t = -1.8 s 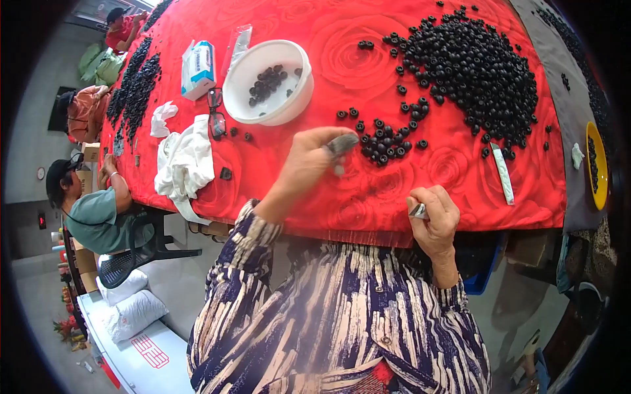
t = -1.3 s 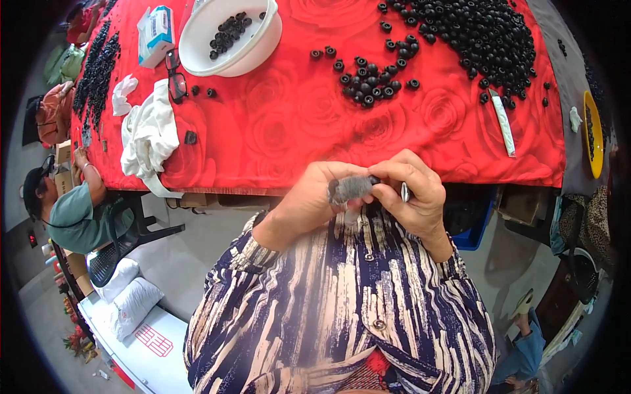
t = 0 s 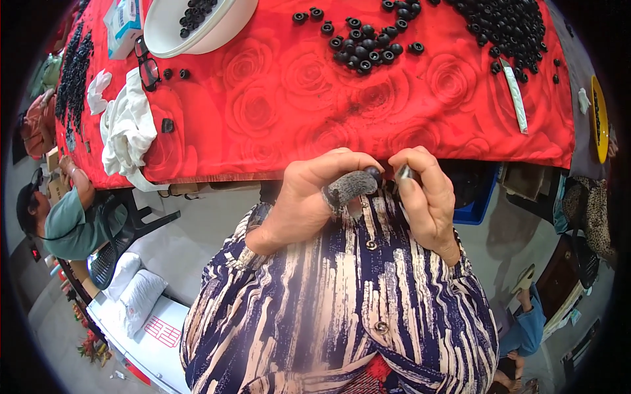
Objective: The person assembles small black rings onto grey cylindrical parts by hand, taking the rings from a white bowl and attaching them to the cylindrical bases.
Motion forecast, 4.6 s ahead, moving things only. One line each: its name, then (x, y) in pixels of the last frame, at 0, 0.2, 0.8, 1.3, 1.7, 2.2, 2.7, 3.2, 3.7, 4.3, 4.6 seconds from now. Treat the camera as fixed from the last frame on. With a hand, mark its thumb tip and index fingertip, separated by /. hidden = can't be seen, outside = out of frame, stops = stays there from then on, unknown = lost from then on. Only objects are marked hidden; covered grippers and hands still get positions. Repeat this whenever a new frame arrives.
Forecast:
small metal trimming blade: (404, 173) (393, 169) (389, 167) (388, 169) (387, 169) (374, 197) (387, 160) (387, 165) (389, 189) stops
small black round cap: (373, 174) (373, 175) (375, 175) (375, 175) (375, 175) (364, 163) (371, 170) (373, 173) (360, 161) (370, 170) (369, 161)
left hand: (364, 187)/(376, 169) (365, 191)/(377, 170) (367, 187)/(377, 169) (367, 184)/(380, 169) (365, 184)/(380, 170) (353, 167)/(368, 158) (360, 177)/(376, 164) (363, 178)/(379, 163) (353, 172)/(368, 160) (360, 182)/(374, 171) (357, 168)/(369, 153)
right hand: (395, 184)/(395, 160) (391, 177)/(391, 160) (387, 175)/(388, 157) (387, 176)/(387, 156) (387, 178)/(387, 158) (379, 200)/(377, 186) (390, 166)/(387, 147) (390, 174)/(386, 156) (391, 191)/(387, 173) (375, 179)/(377, 162) (371, 170)/(377, 164)

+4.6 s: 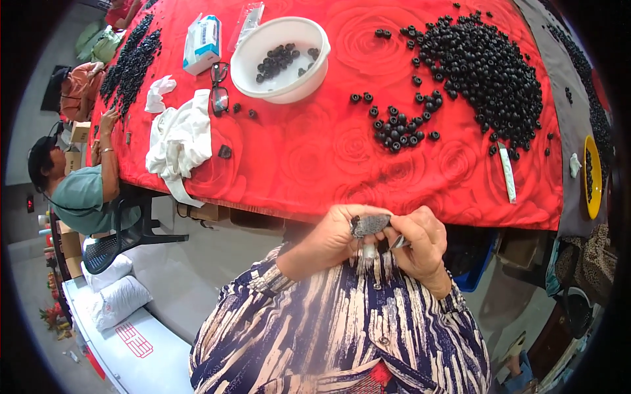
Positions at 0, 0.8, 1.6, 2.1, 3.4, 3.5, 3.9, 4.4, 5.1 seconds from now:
small metal trimming blade: (399, 241) (441, 191) (418, 201) (394, 245) (397, 233) (395, 233) (394, 234) (395, 237) (392, 240)
small black round cap: (355, 98) (355, 98) (383, 177) (378, 236) (380, 235) (380, 235) (382, 237) stops
left hand: (377, 223)/(388, 213) (318, 88)/(323, 73) (368, 173)/(381, 165) (371, 239)/(383, 226) (372, 245)/(384, 233) (373, 246)/(385, 234) (374, 246)/(387, 235) (374, 245)/(389, 236) (373, 241)/(387, 239)
right hand: (388, 226)/(395, 220) (431, 188)/(440, 178) (398, 198)/(407, 175) (379, 244)/(378, 223) (396, 240)/(398, 225) (396, 240)/(397, 225) (394, 241)/(396, 227) (395, 242)/(395, 228) (394, 247)/(392, 235)

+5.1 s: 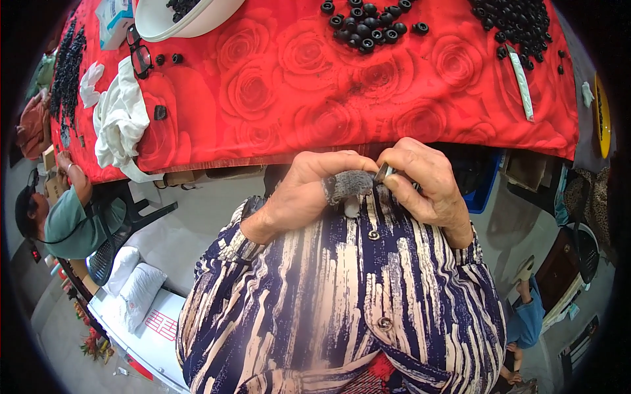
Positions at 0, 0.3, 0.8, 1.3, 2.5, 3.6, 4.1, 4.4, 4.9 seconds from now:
small metal trimming blade: (384, 172) (402, 167) (384, 161) (381, 169) (440, 127) (446, 139) (410, 166) (413, 190) (408, 208)
small black round cap: (373, 179) (362, 156) (366, 169) (369, 172) hidden hidden hidden hidden hidden
small black round cap: outside outside outside outside outside (340, 50) (373, 150) (379, 172) (368, 169)
left hand: (359, 177)/(377, 172) (352, 163)/(369, 153) (355, 177)/(373, 163) (358, 179)/(373, 167) outside (327, 56)/(345, 53) (357, 145)/(372, 142) (364, 167)/(377, 162) (361, 178)/(379, 162)
right hand: (388, 181)/(383, 167) (396, 181)/(394, 159) (387, 169)/(383, 143) (385, 178)/(380, 157) (424, 104)/(428, 102) (414, 118)/(423, 105) (378, 158)/(377, 137) (377, 177)/(379, 159) (376, 194)/(387, 173)

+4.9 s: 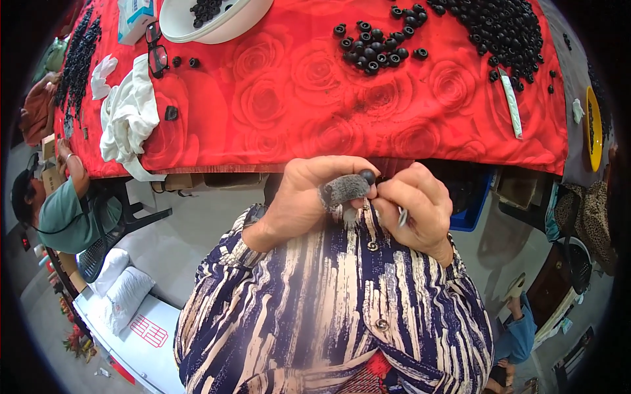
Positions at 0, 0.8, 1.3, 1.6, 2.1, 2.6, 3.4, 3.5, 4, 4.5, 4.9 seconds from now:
small metal trimming blade: (402, 216) (388, 174) (388, 174) (385, 178) (379, 207) (383, 196) (380, 172) (379, 174) (379, 181) (400, 186) (439, 144)
small black round cap: (367, 177) (374, 181) (374, 181) (374, 183) (362, 157) (376, 181) (371, 182) (371, 183) (374, 176) (374, 170) (226, 23)
left hand: (360, 186)/(376, 173) (366, 197)/(379, 174) (365, 193)/(377, 174) (360, 192)/(376, 178) (353, 168)/(368, 156) (360, 179)/(377, 173) (353, 185)/(371, 174) (353, 185)/(372, 174) (355, 175)/(373, 167) (362, 167)/(373, 176) (215, 40)/(224, 21)
right hand: (372, 203)/(383, 181) (389, 180)/(387, 164) (387, 181)/(387, 164) (387, 185)/(385, 169) (386, 206)/(383, 191) (377, 195)/(380, 170) (386, 177)/(383, 161) (385, 178)/(382, 164) (387, 185)/(382, 168) (370, 179)/(377, 159) (419, 118)/(425, 113)

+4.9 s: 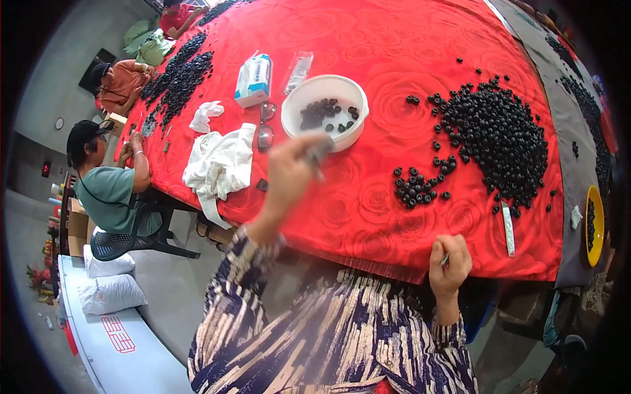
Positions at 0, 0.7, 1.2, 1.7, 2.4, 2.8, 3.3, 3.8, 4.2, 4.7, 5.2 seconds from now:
small metal trimming blade: (444, 260) (441, 252) (437, 251) (417, 283) (418, 282) (408, 278) (406, 276) (403, 280) (401, 286) (409, 274) (402, 278)
small black round cap: (397, 171) (395, 172) (386, 164) (397, 269) (396, 275) (397, 277) (396, 278) (396, 279) (395, 284) (396, 272) (395, 278)
left hand: (318, 153)/(327, 140) (380, 172)/(399, 164) (384, 171)/(386, 168) (388, 268)/(398, 269) (388, 289)/(396, 275) (389, 290)/(397, 275) unknown
right hand: (433, 241)/(438, 238) (433, 237)/(439, 232) (430, 241)/(436, 235) (396, 276)/(398, 260) (407, 291)/(413, 274) (406, 283)/(409, 272) (404, 283)/(407, 271) (402, 286)/(404, 275) (399, 295)/(402, 283) (411, 278)/(410, 270) (403, 284)/(404, 275)

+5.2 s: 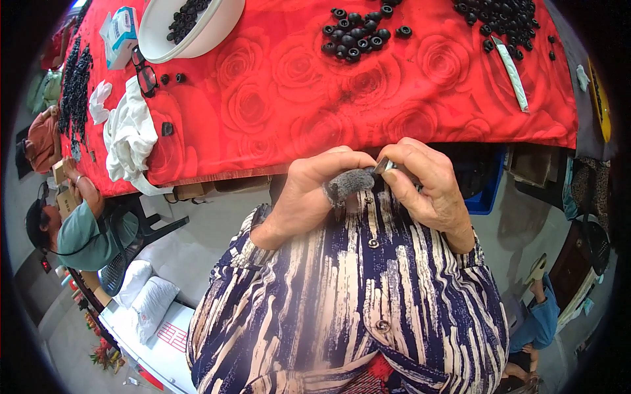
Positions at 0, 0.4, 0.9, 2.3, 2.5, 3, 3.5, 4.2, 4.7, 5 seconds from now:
small metal trimming blade: (384, 165) (406, 173) (385, 183) (426, 155) (431, 156) (399, 141) (386, 153) (384, 153) (381, 155) (381, 165)
small black round cap: (329, 48) (329, 48) (329, 48) (334, 52) (340, 48) (352, 136) (362, 161) (366, 159) (367, 162) (369, 172)
left hand: (362, 182)/(376, 167) (356, 169)/(369, 159) (357, 163)/(374, 161) (323, 58)/(333, 45) (328, 58)/(338, 42) (345, 140)/(358, 130) (359, 179)/(366, 151) (361, 175)/(368, 151) (359, 180)/(370, 159) (360, 183)/(373, 171)
right hand: (388, 174)/(385, 160) (398, 193)/(395, 167) (372, 169)/(373, 155) (407, 134)/(413, 126) (408, 134)/(415, 125) (400, 149)/(392, 129) (387, 164)/(385, 145) (384, 161)/(382, 144) (384, 161)/(382, 146) (385, 174)/(383, 157)

